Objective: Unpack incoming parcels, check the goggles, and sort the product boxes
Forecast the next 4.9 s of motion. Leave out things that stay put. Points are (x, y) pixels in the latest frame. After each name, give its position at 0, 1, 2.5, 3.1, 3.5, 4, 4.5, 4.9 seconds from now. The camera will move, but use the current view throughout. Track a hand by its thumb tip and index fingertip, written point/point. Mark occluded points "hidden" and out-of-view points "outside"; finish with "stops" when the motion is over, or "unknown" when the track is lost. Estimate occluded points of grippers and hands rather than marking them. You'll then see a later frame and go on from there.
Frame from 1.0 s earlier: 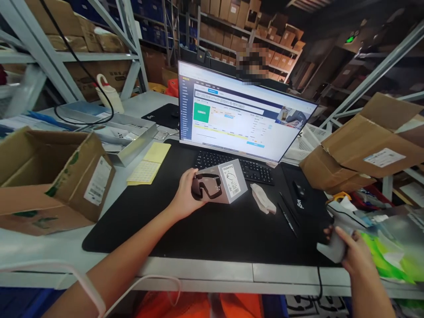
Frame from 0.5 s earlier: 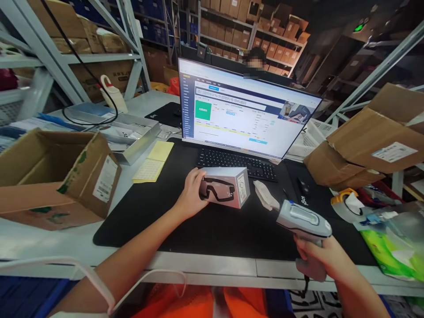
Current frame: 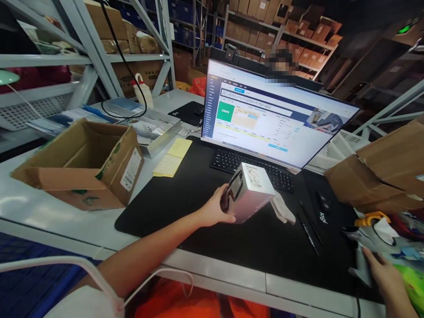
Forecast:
goggles product box: (246, 193) (248, 197) (238, 199) stops
yellow sticker sheets: (172, 157) (172, 157) (178, 154) (185, 160) (236, 142) (228, 143) (241, 140) (238, 141)
left hand: (235, 220)/(227, 183) (230, 223)/(227, 184) (178, 159)/(168, 153) (187, 158)/(184, 154) (225, 159)/(222, 152) (229, 168)/(223, 162) (229, 172)/(228, 172) (230, 172)/(231, 172)
right hand: (363, 246)/(367, 248) (318, 199)/(321, 194) unknown

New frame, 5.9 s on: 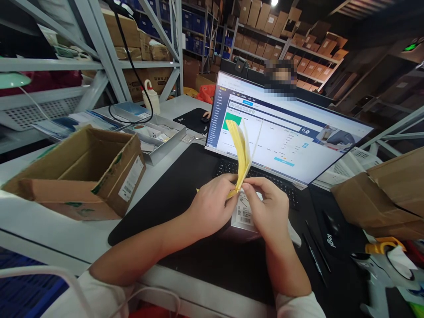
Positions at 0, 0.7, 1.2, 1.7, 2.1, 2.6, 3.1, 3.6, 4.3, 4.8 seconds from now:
yellow sticker sheets: (241, 157) (251, 157) (250, 159) (248, 162) (250, 162) (253, 160) (192, 146) (191, 149) (191, 149) (183, 159)
left hand: (237, 190)/(236, 192) (239, 192)/(240, 193) (237, 189)/(238, 188) (236, 189)/(235, 190) (239, 189)/(239, 189) (231, 182)/(230, 177) (200, 148)/(191, 140) (193, 146)/(184, 140) (191, 144)/(181, 140) (187, 155)/(180, 150)
right hand: (246, 184)/(242, 183) (247, 185)/(242, 184) (247, 185)/(243, 185) (244, 187)/(242, 186) (247, 187)/(243, 187) (252, 188)/(249, 192) (268, 206)/(266, 212) (266, 216)/(260, 217) (257, 233)/(259, 204) (255, 233)/(257, 208)

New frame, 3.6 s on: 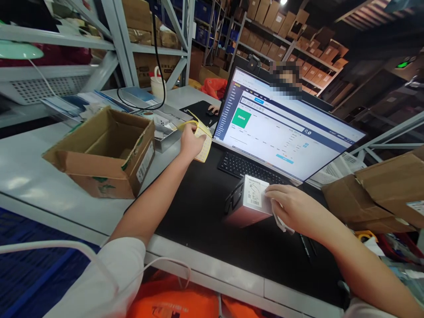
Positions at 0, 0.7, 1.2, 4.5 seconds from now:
yellow sticker sheets: (201, 139) (201, 139) (191, 149) hidden
left hand: (203, 137)/(197, 130) (202, 135)/(193, 130) (195, 145)/(189, 139) outside
right hand: (272, 201)/(265, 202) (262, 215)/(265, 191) (261, 215)/(264, 194) unknown

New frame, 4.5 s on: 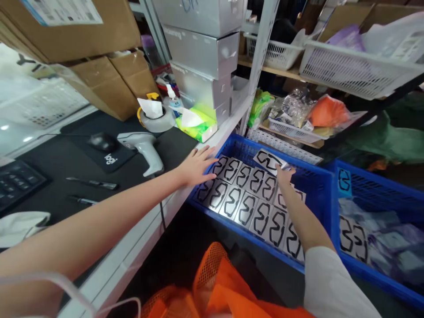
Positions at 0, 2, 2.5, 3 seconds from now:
left hand: (215, 174)/(217, 159) (211, 172)/(216, 170) (176, 228)/(174, 212) unknown

